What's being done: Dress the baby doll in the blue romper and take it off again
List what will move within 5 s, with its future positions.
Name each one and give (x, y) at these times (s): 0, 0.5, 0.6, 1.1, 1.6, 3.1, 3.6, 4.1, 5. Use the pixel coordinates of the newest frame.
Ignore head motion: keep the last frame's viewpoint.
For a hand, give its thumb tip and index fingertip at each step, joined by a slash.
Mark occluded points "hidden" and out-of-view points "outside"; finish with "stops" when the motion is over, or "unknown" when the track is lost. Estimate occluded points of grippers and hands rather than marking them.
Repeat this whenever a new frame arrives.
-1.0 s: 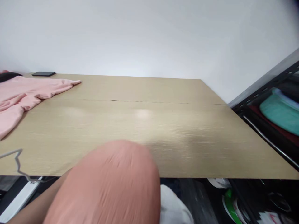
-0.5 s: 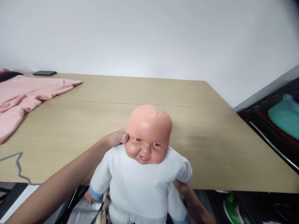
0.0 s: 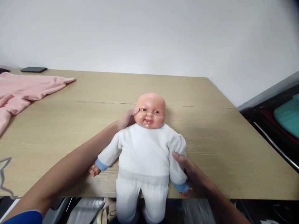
baby doll in white outfit: (144, 159) (146, 139) (145, 131) (147, 121) stops
blue romper: hidden hidden hidden hidden hidden hidden (150, 201) (156, 218) outside
left hand: (139, 108)/(151, 114) (141, 93)/(150, 96) (143, 90)/(151, 93) (143, 83)/(149, 87) (144, 85)/(145, 84) (119, 123)/(122, 115) (137, 194)/(143, 189) (152, 198)/(153, 184) outside/(164, 217)

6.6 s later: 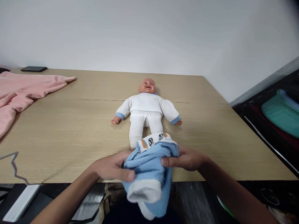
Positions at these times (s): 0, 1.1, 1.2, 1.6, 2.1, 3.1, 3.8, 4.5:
blue romper: (152, 171) (144, 179) (144, 178) (151, 185) (147, 176) (145, 149) (150, 152) (154, 153)
left hand: (136, 180)/(148, 173) (134, 176)/(129, 184) (134, 176)/(131, 182) (133, 171)/(134, 164) (132, 163)/(132, 149) (125, 138)/(131, 135) (153, 145)/(148, 140) (149, 153)/(155, 151)
right hand: (160, 168)/(148, 163) (146, 167)/(145, 165) (146, 167)/(147, 166) (146, 166)/(144, 161) (149, 163)/(141, 144) (146, 139)/(151, 139) (155, 146)/(157, 142) (167, 161)/(166, 161)

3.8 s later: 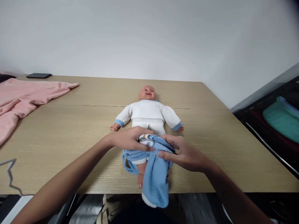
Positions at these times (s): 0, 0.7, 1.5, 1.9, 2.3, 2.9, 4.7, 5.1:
blue romper: (152, 162) (155, 162) (156, 154) (164, 160) (162, 169) (161, 169) (159, 155) (158, 154)
left hand: (155, 154)/(149, 148) (151, 163)/(157, 160) (157, 155)/(163, 152) (159, 157)/(161, 152) (156, 159)/(160, 149) (158, 160)/(166, 147) (169, 165)/(166, 151) (141, 161)/(137, 157)
right hand: (157, 155)/(158, 151) (169, 171)/(168, 171) (168, 155)/(161, 147) (172, 160)/(172, 153) (171, 167)/(166, 161) (169, 170)/(168, 158) (175, 159)/(166, 146) (169, 135)/(167, 137)

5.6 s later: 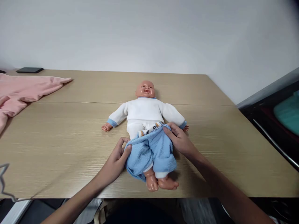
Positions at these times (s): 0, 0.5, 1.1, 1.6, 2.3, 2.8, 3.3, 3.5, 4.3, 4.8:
baby doll in white outfit: (145, 123) (145, 123) (145, 123) (145, 123) (145, 123) (145, 128) (145, 129) (144, 116) stops
blue romper: (150, 151) (150, 146) (145, 145) (147, 144) (144, 140) (146, 144) (147, 144) (146, 143) (147, 133) (147, 127)
left hand: (132, 145)/(131, 147) (132, 131)/(129, 132) (133, 125)/(130, 126) (135, 133)/(136, 126) (126, 127)/(129, 129) (127, 129)/(130, 126) (124, 124)/(125, 127) (128, 118)/(126, 122) (134, 109)/(130, 110) (135, 105)/(131, 109)
right hand: (163, 128)/(164, 133) (159, 124)/(161, 124) (153, 126)/(156, 125) (156, 119)/(158, 122) (162, 129)/(164, 133) (162, 124)/(158, 123) (164, 121)/(164, 124) (160, 119)/(162, 122) (151, 112)/(157, 114) (151, 106)/(156, 106)

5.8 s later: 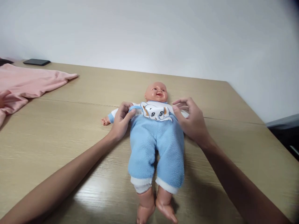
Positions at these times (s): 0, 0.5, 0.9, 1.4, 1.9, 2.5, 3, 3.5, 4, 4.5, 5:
blue romper: (156, 142) (154, 146) (149, 146) (150, 148) (151, 145) (153, 143) (155, 144) (156, 146) (158, 145) (157, 148) (156, 149)
left hand: (136, 110)/(133, 111) (129, 112)/(129, 113) (133, 125)/(134, 124) (125, 114)/(125, 113) (129, 100)/(127, 104) (139, 101)/(134, 102) (146, 100)/(145, 103) (137, 115)/(137, 105) (135, 116)/(132, 107) (180, 118)/(180, 114) (186, 123)/(183, 122)
right hand: (173, 106)/(174, 105) (128, 112)/(125, 114) (128, 108)/(121, 106) (141, 110)/(134, 107) (136, 105)/(134, 107) (141, 101)/(144, 104) (144, 100)/(145, 103) (146, 103)/(146, 101) (153, 105)/(159, 109) (192, 129)/(190, 120) (197, 129)/(204, 119)

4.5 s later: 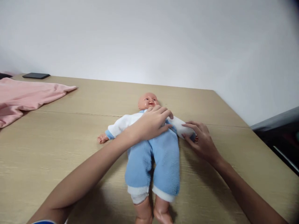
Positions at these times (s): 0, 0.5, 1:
left hand: (172, 125)/(172, 121) (178, 129)/(176, 128) (181, 126)/(177, 126)
right hand: (184, 134)/(182, 126) (189, 134)/(194, 125) (173, 130)/(175, 125)

